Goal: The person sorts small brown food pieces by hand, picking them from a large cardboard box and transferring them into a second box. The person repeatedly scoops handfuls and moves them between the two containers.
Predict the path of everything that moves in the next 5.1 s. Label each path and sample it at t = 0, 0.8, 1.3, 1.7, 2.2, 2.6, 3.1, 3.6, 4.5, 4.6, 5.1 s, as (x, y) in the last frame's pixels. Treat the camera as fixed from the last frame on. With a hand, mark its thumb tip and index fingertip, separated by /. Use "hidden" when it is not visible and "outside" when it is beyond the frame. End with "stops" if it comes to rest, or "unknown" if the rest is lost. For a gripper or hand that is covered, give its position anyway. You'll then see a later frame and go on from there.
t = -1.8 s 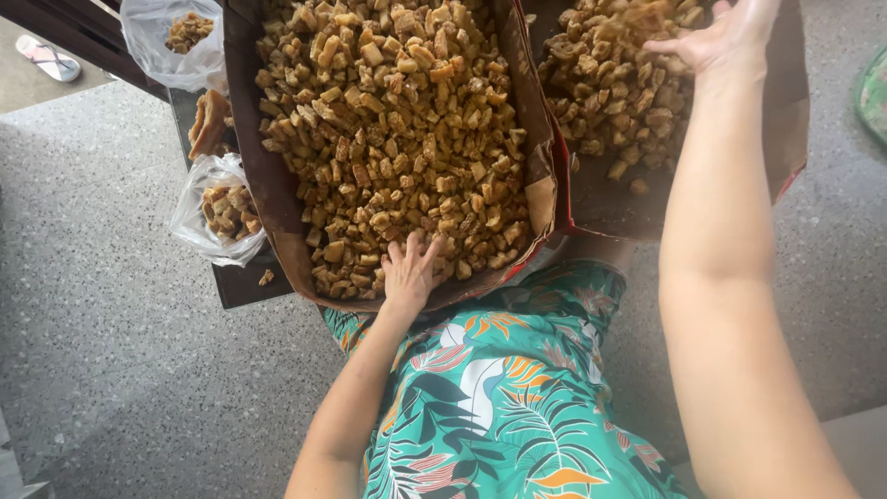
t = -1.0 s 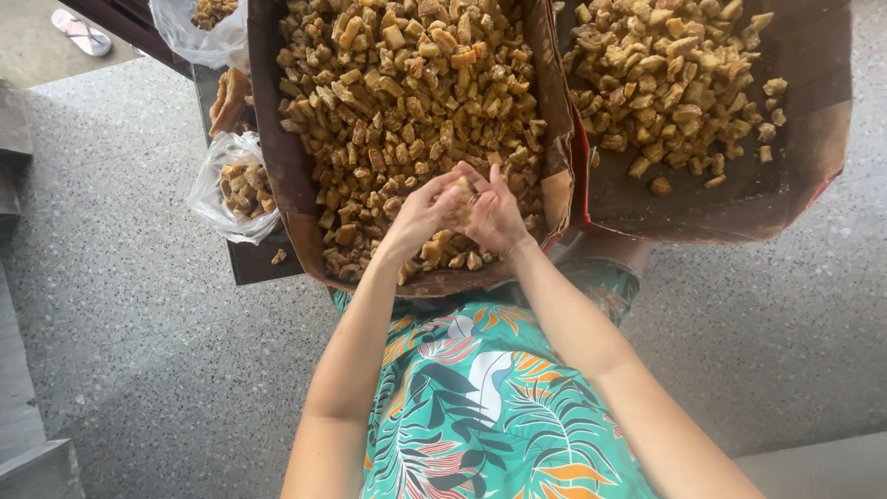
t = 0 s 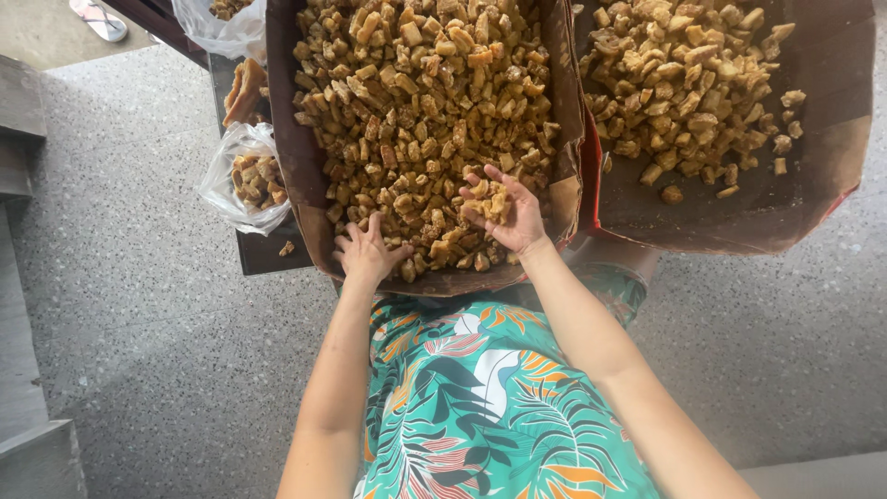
handful of brown food pieces: (492, 202) (492, 198) (492, 202) (488, 199) (503, 189) (510, 186) (506, 183) (507, 190) stops
left hand: (409, 252)/(376, 218) (393, 231)/(391, 206) (478, 206)/(489, 173) (453, 190)/(476, 177) (427, 184)/(437, 170) (459, 222)/(449, 194) (451, 222)/(449, 202) (495, 177)/(503, 158) (410, 217)/(393, 183) (417, 240)/(389, 193) (402, 234)/(390, 220)
right hand: (509, 180)/(491, 173) (528, 163)/(482, 160) (515, 168)/(477, 170) (521, 164)/(478, 163) (519, 168)/(503, 162) (528, 168)/(518, 155) (532, 162)/(514, 150) (533, 162)/(494, 156) (530, 162)/(510, 155) (530, 163)/(507, 155) (525, 165)/(502, 159)

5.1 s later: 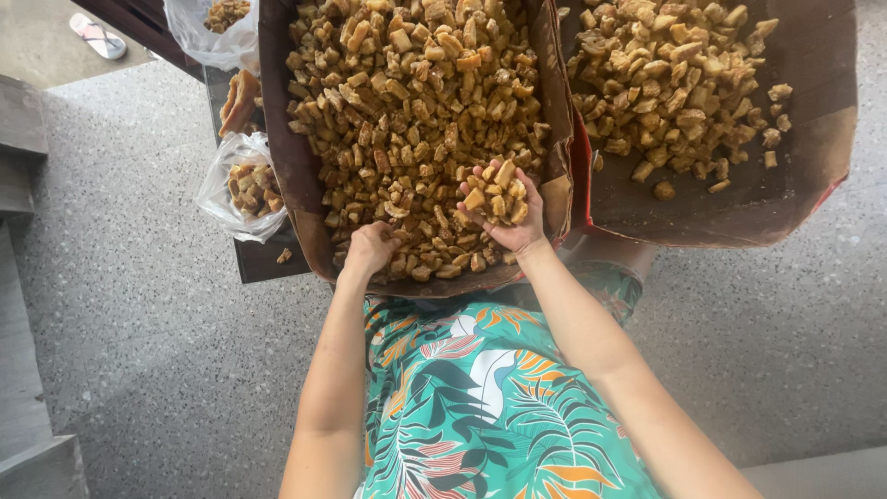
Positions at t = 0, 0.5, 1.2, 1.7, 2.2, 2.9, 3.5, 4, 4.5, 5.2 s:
handful of brown food pieces: (496, 194) (496, 196) (492, 195) (494, 196) (485, 197) (487, 207) (487, 206) (482, 207) (487, 207) (699, 108)
left hand: (401, 240)/(389, 226) (472, 195)/(472, 184) (462, 172)/(472, 160) (488, 197)/(475, 170) (451, 185)/(460, 171) (466, 179)/(481, 175) (456, 177)/(456, 159) (448, 192)/(439, 161) (467, 207)/(472, 155) (436, 196)/(413, 160)
right hand: (520, 169)/(497, 163) (514, 173)/(487, 166) (511, 171)/(484, 163) (512, 172)/(484, 166) (507, 173)/(478, 167) (498, 178)/(472, 179) (501, 178)/(463, 184) (498, 180)/(468, 176) (504, 181)/(474, 173) (762, 70)/(712, 73)

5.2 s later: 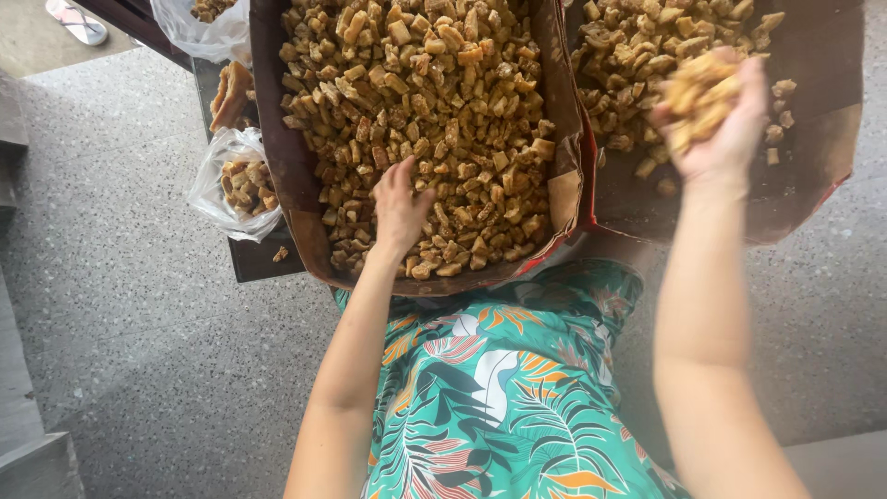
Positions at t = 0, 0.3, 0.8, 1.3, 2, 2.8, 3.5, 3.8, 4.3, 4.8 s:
left hand: (432, 193)/(408, 156) (520, 216)/(520, 152) (497, 240)/(484, 193) (420, 209)/(414, 197) (474, 164)/(495, 157) (437, 226)/(416, 193) (433, 223)/(431, 203) (445, 192)/(446, 194) (462, 198)/(454, 192) (445, 196)/(452, 184)
right hand: (764, 60)/(713, 63) (726, 58)/(765, 38) (507, 160)/(513, 140) (502, 169)/(488, 166) (512, 163)/(472, 162) (508, 167)/(495, 158) (495, 178)/(489, 170) (500, 171)/(476, 175) (477, 191)/(466, 184) (484, 186)/(474, 175)

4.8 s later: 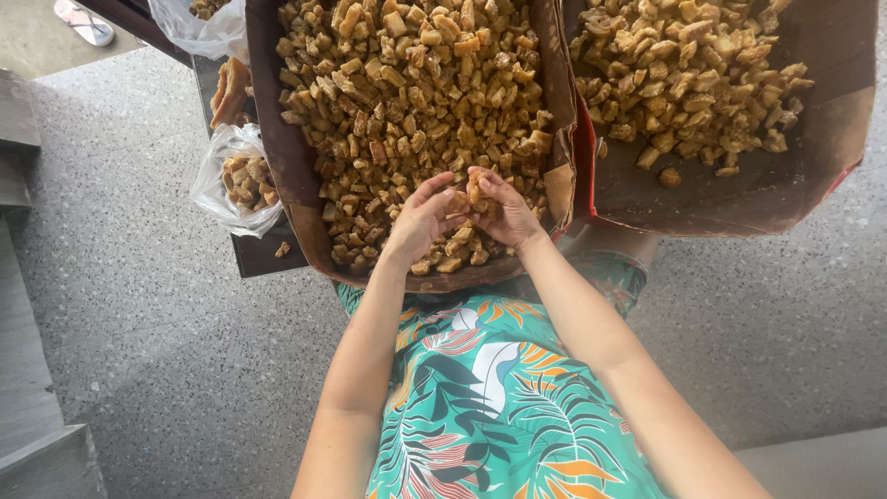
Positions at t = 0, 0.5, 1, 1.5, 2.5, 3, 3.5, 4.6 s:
handful of brown food pieces: (477, 200) (472, 200) (473, 203) (473, 199) (495, 194) (492, 193) (490, 202) (492, 188)
left hand: (445, 192)/(452, 180) (447, 180)/(454, 191) (455, 183)/(457, 187) (441, 175)/(449, 179) (434, 235)/(429, 200) (436, 247)/(429, 214) (484, 180)/(494, 169) (462, 254)/(462, 216)
right hand: (485, 182)/(474, 171) (485, 180)/(469, 172) (478, 180)/(466, 192) (488, 175)/(471, 175) (515, 162)/(492, 163) (522, 158)/(485, 158) (516, 159)/(472, 158) (535, 157)/(499, 152)

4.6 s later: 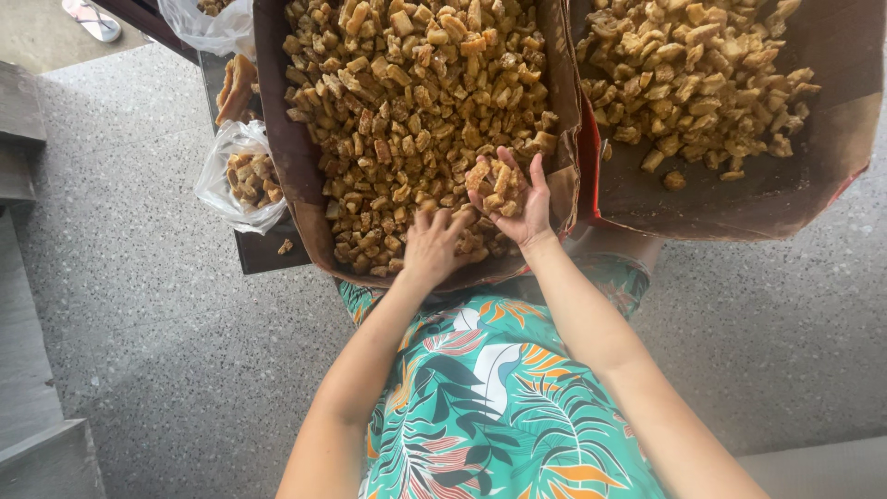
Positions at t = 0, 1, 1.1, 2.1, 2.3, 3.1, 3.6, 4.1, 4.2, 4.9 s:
left hand: (465, 253)/(465, 215) (438, 202)/(439, 183) (456, 204)/(456, 182) (428, 203)/(432, 171) (439, 237)/(427, 194) (474, 262)/(452, 225) (444, 258)/(443, 226) (462, 175)/(458, 152) (434, 186)/(421, 159) (421, 245)/(384, 204)
right hand: (540, 157)/(504, 152) (526, 158)/(484, 155) (523, 158)/(481, 156) (523, 158)/(492, 155) (531, 153)/(502, 148) outside (505, 164)/(493, 158) (509, 157)/(469, 159) (512, 156)/(472, 158) (522, 156)/(493, 155)

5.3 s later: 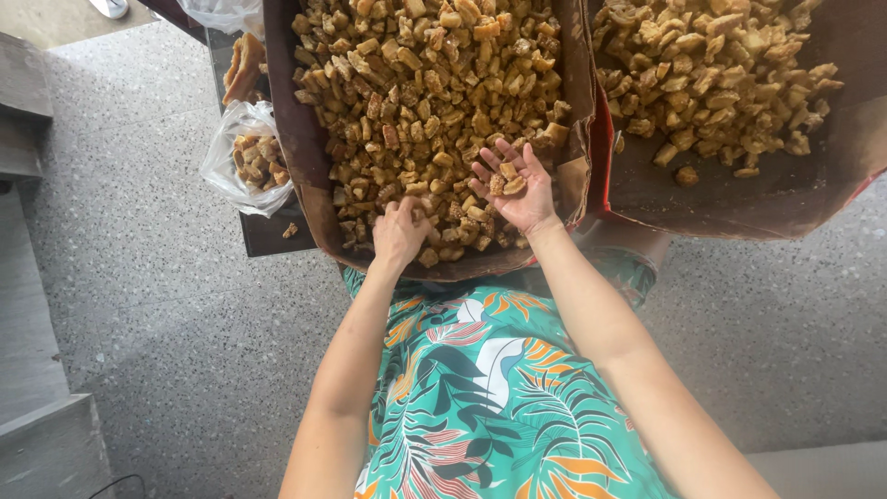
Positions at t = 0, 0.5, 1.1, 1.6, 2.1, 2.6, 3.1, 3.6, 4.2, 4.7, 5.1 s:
handful of brown food pieces: (507, 180) (499, 180) (499, 171) (510, 171) (506, 179) (505, 187) (497, 184) (499, 184) (699, 99) hidden hidden
left hand: (427, 221)/(419, 200) (478, 160)/(478, 144) (469, 160)/(473, 135) (485, 246)/(482, 206) (461, 238)/(462, 221) (496, 168)/(502, 154) (471, 158)/(476, 135) (444, 164)/(448, 133) (425, 215)/(419, 188) stops
right hand: (530, 145)/(500, 140) (525, 145)/(487, 144) (523, 147)/(488, 145) (530, 146)/(510, 132) (523, 148)/(501, 136) (541, 140)/(488, 137) (528, 145)/(490, 142) (514, 155)/(495, 145) (737, 63)/(716, 57) (570, 48)/(595, 12) (473, 151)/(507, 113)

